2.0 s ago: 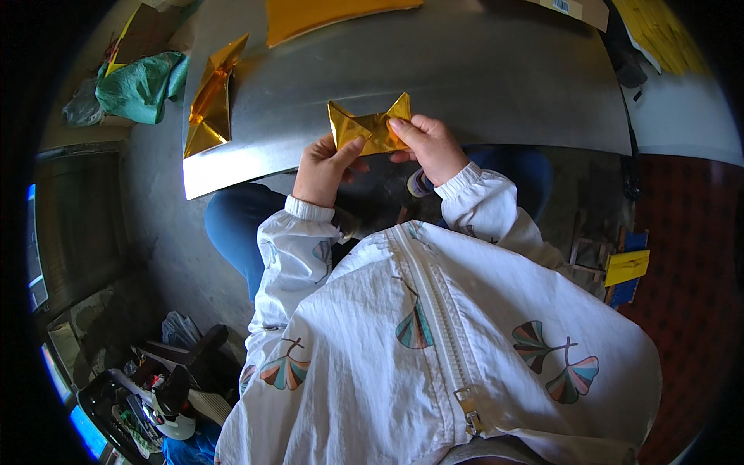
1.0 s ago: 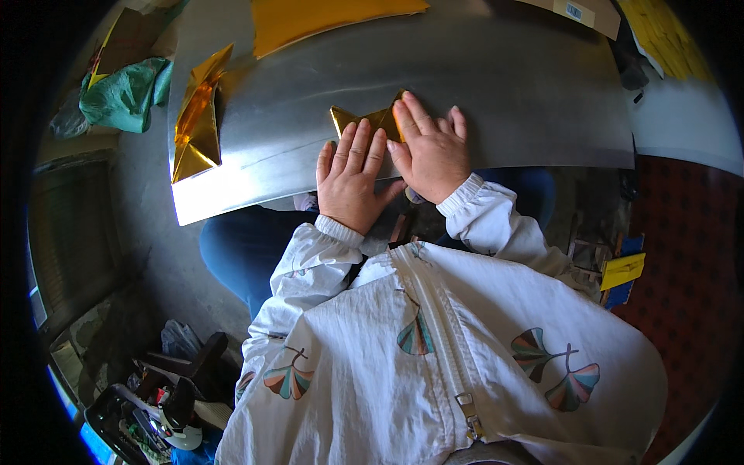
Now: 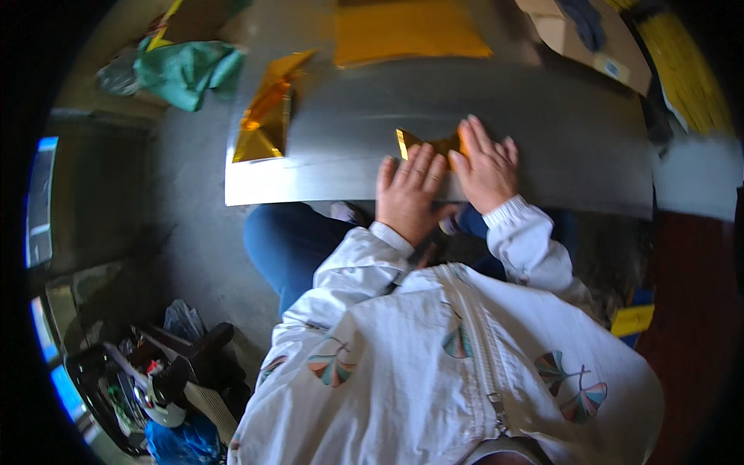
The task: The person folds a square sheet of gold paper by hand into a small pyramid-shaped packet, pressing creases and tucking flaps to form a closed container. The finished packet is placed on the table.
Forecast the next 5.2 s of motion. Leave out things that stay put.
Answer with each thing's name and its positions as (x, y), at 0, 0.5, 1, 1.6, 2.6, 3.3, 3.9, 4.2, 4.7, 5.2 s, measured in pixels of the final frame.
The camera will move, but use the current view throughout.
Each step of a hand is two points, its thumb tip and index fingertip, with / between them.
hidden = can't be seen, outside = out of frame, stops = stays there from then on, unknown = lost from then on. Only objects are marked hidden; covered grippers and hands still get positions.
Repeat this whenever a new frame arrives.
small folded gold paper packet: (431, 146) (425, 157) (422, 150) (423, 147) (422, 156) (424, 158) (423, 155) (424, 159) stops
left hand: (454, 209)/(442, 156) (431, 186)/(397, 139) (408, 152)/(390, 133) (399, 152)/(384, 140) (427, 165)/(429, 158) (430, 166)/(431, 162) (427, 162)/(425, 160) (433, 164)/(432, 162) (432, 171)/(433, 172) (426, 174)/(423, 177)
right hand: (454, 153)/(464, 123) (446, 167)/(448, 137) (436, 161)/(452, 123) (448, 133)/(447, 123) (453, 128)/(452, 136) (463, 125)/(457, 137) (466, 125)/(459, 138) (470, 124)/(461, 135) (471, 126)/(459, 137) (451, 142)/(435, 144)

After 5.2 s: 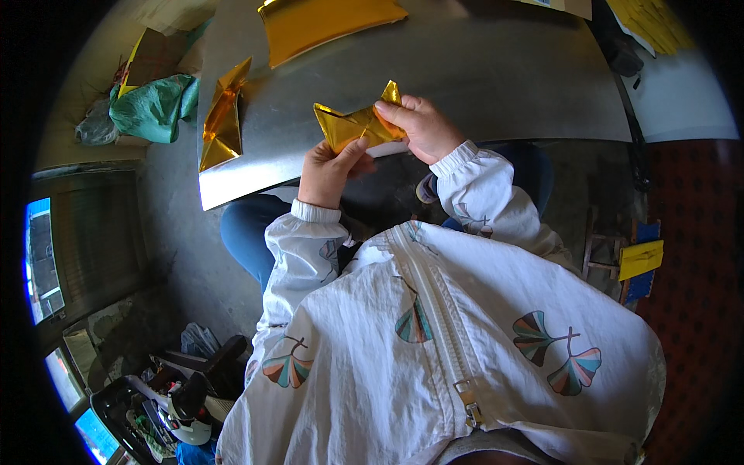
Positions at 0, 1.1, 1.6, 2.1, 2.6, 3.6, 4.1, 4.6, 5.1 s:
small folded gold paper packet: (362, 126) (362, 153) (367, 151) (381, 140) (379, 133) (358, 97) (344, 98) (331, 103) (329, 102)
left hand: (360, 137)/(362, 142) (337, 151)/(348, 150) (336, 154)/(346, 151) (347, 134)/(351, 147) (344, 123)/(348, 136) (361, 126)/(361, 131) (353, 128)/(354, 132) (322, 132)/(318, 123) (323, 132)/(318, 120)
right hand: (378, 102)/(367, 109) (376, 127)/(378, 142) (376, 124)/(373, 137) (386, 113)/(386, 126) (386, 101)/(383, 118) (393, 71)/(374, 92) (382, 90)/(383, 87) (379, 111)/(369, 93) (382, 115)/(377, 94)

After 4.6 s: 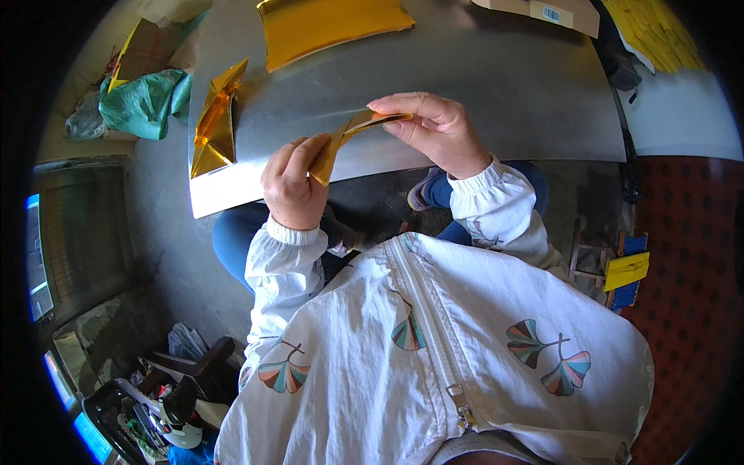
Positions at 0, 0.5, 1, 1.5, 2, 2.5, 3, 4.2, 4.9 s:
small folded gold paper packet: (346, 135) (347, 137) (340, 147) (317, 147) (240, 164) (205, 148) (200, 141) stops
left hand: (322, 146)/(319, 137) (324, 148)/(319, 136) (337, 153)/(332, 146) (321, 151)/(324, 161) (247, 174)/(252, 180) (247, 168)/(233, 163) (299, 89)/(286, 66) (310, 59)/(307, 52) (311, 65)/(308, 54)
right hand: (383, 128)/(375, 109) (387, 134)/(383, 112) (390, 133)/(393, 124) (364, 115)/(363, 127) (274, 129)/(282, 140) (236, 122)/(246, 122) (366, 48)/(369, 19) (374, 43)/(378, 37) (371, 44)/(374, 40)

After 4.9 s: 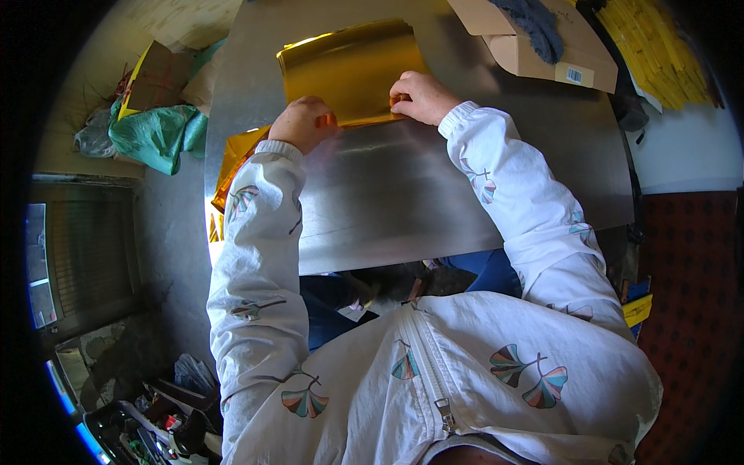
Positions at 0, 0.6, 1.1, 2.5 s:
flat gold foil sheet: (352, 74) (353, 73) (358, 85) (401, 155)
left hand: (332, 129)/(328, 116) (327, 115)/(322, 111) (291, 115)/(282, 116) (360, 205)/(362, 220)
right hand: (393, 109)/(397, 104) (387, 107)/(390, 104) (404, 112)/(406, 105) (419, 233)/(416, 205)

